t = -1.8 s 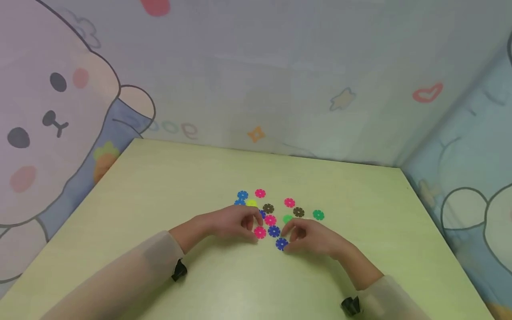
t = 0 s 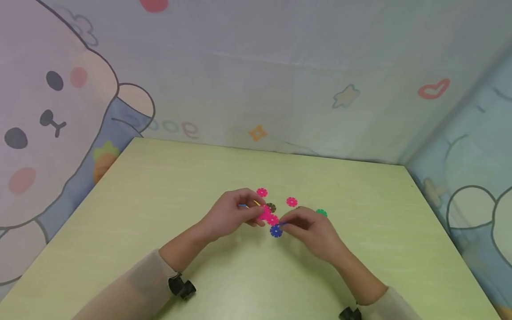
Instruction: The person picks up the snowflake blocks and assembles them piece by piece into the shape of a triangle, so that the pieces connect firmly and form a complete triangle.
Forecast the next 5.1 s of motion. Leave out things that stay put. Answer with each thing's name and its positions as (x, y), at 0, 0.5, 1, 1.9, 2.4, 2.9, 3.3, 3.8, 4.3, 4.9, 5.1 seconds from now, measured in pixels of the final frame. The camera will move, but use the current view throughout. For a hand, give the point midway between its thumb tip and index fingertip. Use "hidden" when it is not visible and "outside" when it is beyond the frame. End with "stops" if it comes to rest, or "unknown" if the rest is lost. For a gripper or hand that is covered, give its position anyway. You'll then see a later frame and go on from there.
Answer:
dark blue snowflake block: (282, 225) (279, 212) (281, 211) (280, 213) (279, 218) (276, 215) (275, 213) stops
white snowflake block: hidden hidden hidden hidden hidden hidden (311, 221) (309, 225) (302, 224) (291, 214) (290, 212)
left hand: (263, 206) (266, 205) (269, 209) (270, 209) (271, 216) (270, 213) (268, 211) (269, 211) stops
right hand: (277, 221) (278, 210) (279, 210) (280, 213) (275, 219) (296, 218) (305, 220) (304, 222) (296, 222) (290, 209) (289, 208)

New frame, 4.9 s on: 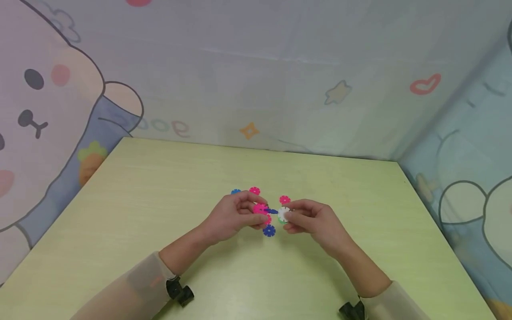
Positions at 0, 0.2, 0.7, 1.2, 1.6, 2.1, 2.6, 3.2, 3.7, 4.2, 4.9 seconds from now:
dark blue snowflake block: (271, 211) (271, 210) (269, 212) (269, 213) (266, 213) (263, 214) (262, 212) stops
white snowflake block: (283, 213) (283, 212) (280, 214) (276, 214) (276, 216) (274, 216) (273, 214) (272, 214) stops
dark green snowflake block: hidden hidden hidden hidden hidden hidden hidden (313, 212) (298, 215) (284, 215) (280, 213)
right hand: (282, 209) (281, 207) (278, 209) (274, 206) (275, 208) (276, 210) (288, 204) (307, 206) (296, 211) (283, 213) (279, 214)

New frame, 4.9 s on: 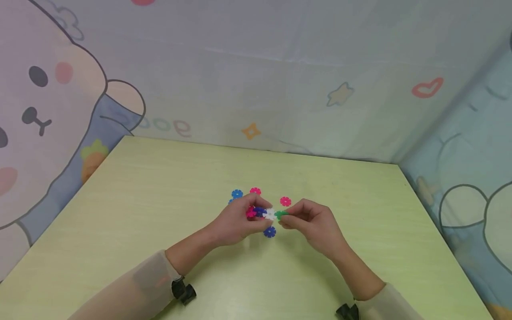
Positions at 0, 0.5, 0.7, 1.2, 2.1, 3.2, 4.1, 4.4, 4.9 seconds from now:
pink snowflake block: (251, 212) (250, 212) (250, 212) (248, 212) (248, 213) (248, 212) (248, 211) (246, 201) (255, 193)
dark green snowflake block: (281, 214) (278, 211) (279, 213) (276, 215) (276, 215) (275, 214) (275, 215) (272, 216) (271, 220)
light green snowflake block: (285, 220) (285, 220) (285, 220) (285, 220) (291, 223) (287, 217) (284, 217) (280, 222) (274, 229)
left hand: (269, 213) (268, 210) (268, 211) (266, 211) (267, 213) (266, 213) (266, 210) (261, 198) (259, 193)

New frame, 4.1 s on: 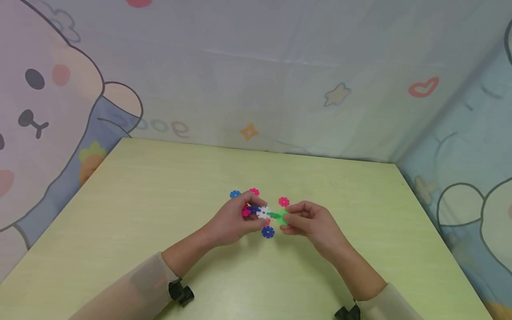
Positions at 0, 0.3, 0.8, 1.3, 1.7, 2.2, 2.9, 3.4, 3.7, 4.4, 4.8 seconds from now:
pink snowflake block: (246, 212) (245, 202) (253, 194) (257, 195) (258, 194) (263, 199) (262, 200) (265, 203) stops
dark green snowflake block: (274, 215) (270, 217) (269, 220) (265, 227) (264, 225) (260, 227) (261, 229) (260, 229) (258, 227) hidden hidden
light green snowflake block: (282, 217) (278, 223) (273, 229) (267, 236) (264, 235) (257, 235) (260, 237) (258, 235) (255, 233) (261, 231) (259, 230)
brown snowflake block: (292, 211) (292, 211) (292, 211) (292, 211) (292, 211) (292, 211) (286, 218) (277, 205) stops
left hand: (264, 211) (259, 198) (257, 194) (261, 197) (261, 197) (265, 202) (265, 203) (267, 206) (267, 200) (262, 205) (264, 204)
right hand: (282, 211) (277, 216) (271, 222) (266, 229) (290, 208) (291, 205) (284, 212) (279, 200) (277, 201) (272, 204) (273, 204)

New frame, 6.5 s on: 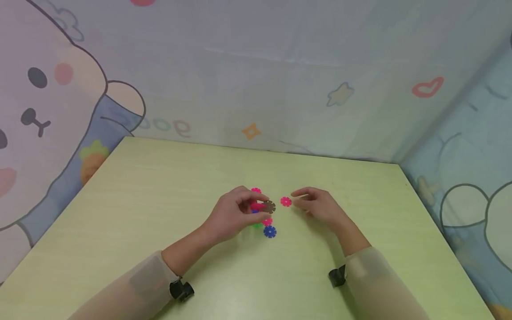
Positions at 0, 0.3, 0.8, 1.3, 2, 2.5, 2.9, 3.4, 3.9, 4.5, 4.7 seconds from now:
pink snowflake block: (257, 206) (257, 207) (256, 206) (257, 206) (258, 207) (258, 206) (255, 204) (248, 199) stops
dark blue snowflake block: (255, 211) (255, 211) (255, 211) (255, 210) (256, 211) (254, 212) (254, 212) (246, 208) stops
light green snowflake block: (258, 225) (258, 226) (258, 226) (259, 225) (257, 228) (256, 227) (253, 230) (248, 229) stops
brown snowflake block: (270, 207) (270, 208) (270, 207) (271, 206) (271, 208) (269, 206) (265, 205) (257, 200) stops
pink snowflake block: (286, 202) (286, 202) (289, 209) (282, 207) (279, 209) (277, 207) (275, 204) (269, 200) stops
dark blue snowflake block: (270, 231) (270, 231) (270, 231) (270, 231) (270, 231) (270, 231) (270, 231) (270, 231) (270, 231) (284, 210) (286, 206)
right hand: (289, 196) (283, 198) (285, 205) (282, 204) (277, 206) (277, 205) (274, 204) (273, 219) (269, 228) (283, 204) (285, 200)

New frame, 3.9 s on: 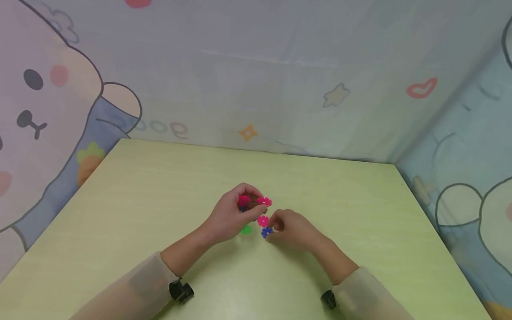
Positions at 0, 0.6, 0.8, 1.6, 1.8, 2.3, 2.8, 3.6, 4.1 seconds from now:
pink snowflake block: (265, 202) (263, 204) (264, 204) (267, 206) (266, 205) (265, 205) (264, 206) (256, 205) (254, 206)
dark blue snowflake block: (267, 232) (281, 211) (283, 206) (278, 207) (277, 206) (276, 207) (276, 207) (267, 205) (265, 207)
right hand: (266, 228) (280, 205) (282, 201) (278, 201) (277, 202) (277, 202) (277, 202) (273, 204) (264, 215)

